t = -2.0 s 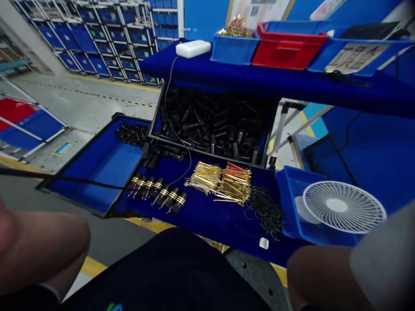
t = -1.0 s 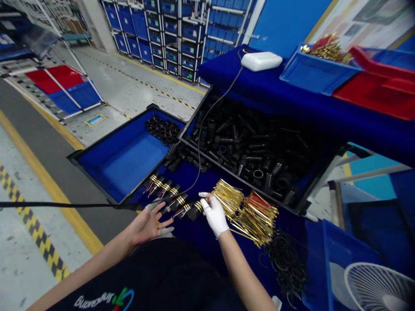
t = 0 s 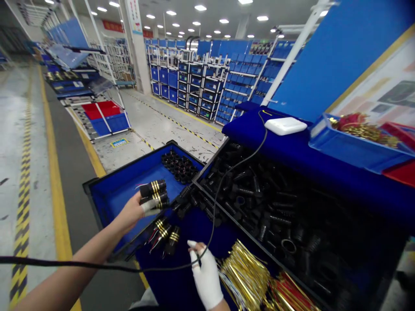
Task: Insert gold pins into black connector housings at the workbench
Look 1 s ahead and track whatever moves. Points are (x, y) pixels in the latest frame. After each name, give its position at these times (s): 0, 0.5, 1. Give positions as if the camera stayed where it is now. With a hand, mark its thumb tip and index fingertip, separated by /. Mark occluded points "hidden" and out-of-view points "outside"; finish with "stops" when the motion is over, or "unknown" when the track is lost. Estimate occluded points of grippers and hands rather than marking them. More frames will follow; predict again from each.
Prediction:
bunch of black connectors with gold bands: (155, 194) (187, 184) (184, 178)
left hand: (160, 203)/(159, 193) (189, 187)/(188, 184) (184, 178)/(182, 175)

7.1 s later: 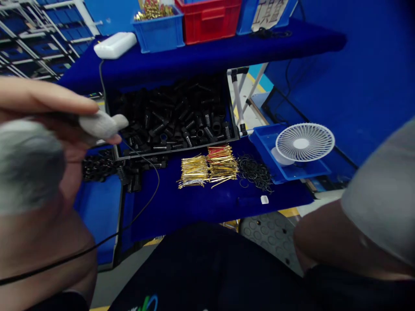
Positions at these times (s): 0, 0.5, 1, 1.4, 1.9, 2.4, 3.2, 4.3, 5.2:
black connector housing: hidden (124, 176) (124, 176) (124, 176) (130, 184) (146, 191) (181, 206) (190, 215) (191, 213)
gold pin strip with white wire: hidden hidden hidden hidden (203, 155) (205, 167) (186, 200) (196, 217) (173, 240)

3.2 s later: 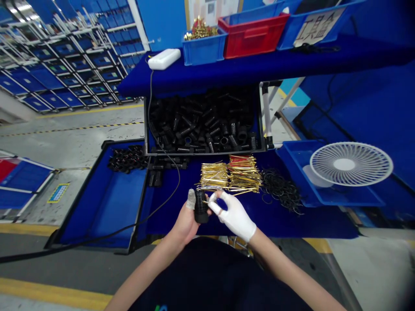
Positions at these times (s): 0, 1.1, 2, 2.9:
black connector housing: (201, 207) (212, 217) (211, 216) (206, 208)
gold pin strip with white wire: (208, 202) (221, 219) (194, 238) (196, 227)
left hand: (191, 190)/(208, 198) (206, 204)/(217, 201) (213, 206)/(214, 207) (200, 199)/(202, 200)

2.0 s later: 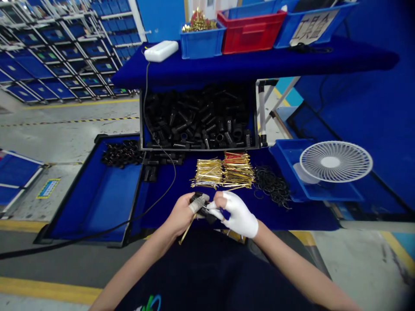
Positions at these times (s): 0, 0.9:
gold pin strip with white wire: (187, 230) (190, 220)
left hand: (207, 200)/(208, 202) (194, 194)/(196, 195)
right hand: (212, 213)/(216, 217) (213, 184)/(211, 184)

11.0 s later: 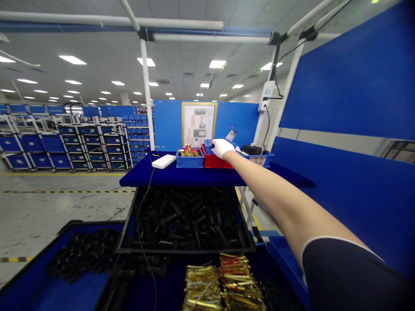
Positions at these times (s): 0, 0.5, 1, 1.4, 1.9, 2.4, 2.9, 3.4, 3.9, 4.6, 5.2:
right hand: (213, 150)/(211, 147) (205, 237)/(204, 242) outside outside outside outside outside outside outside (218, 277)/(220, 275) unknown

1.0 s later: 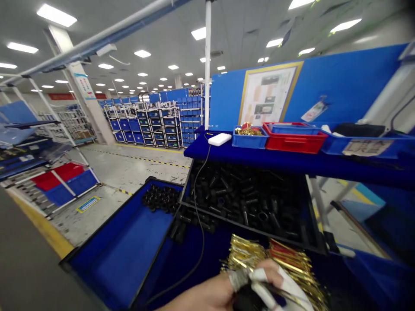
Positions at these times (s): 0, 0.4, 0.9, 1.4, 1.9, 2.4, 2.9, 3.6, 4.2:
black connector housing: (246, 298) (251, 295) (264, 305) outside outside (262, 307) (255, 304) (242, 300) (253, 302)
gold pin strip with white wire: (279, 293) (269, 292) outside outside outside outside outside (241, 279) (252, 288)
left hand: (248, 265)/(260, 274) (246, 269)/(246, 263) (267, 295)/(255, 273) (268, 294)/(272, 289) outside (267, 296)/(264, 294) (256, 290)/(255, 294) (234, 258)/(249, 288) (244, 259)/(258, 285)
right hand: (256, 283)/(252, 282) (266, 285)/(263, 278) (280, 302)/(281, 301) (282, 304)/outside outside outside (285, 302)/outside (268, 256)/(270, 256) unknown

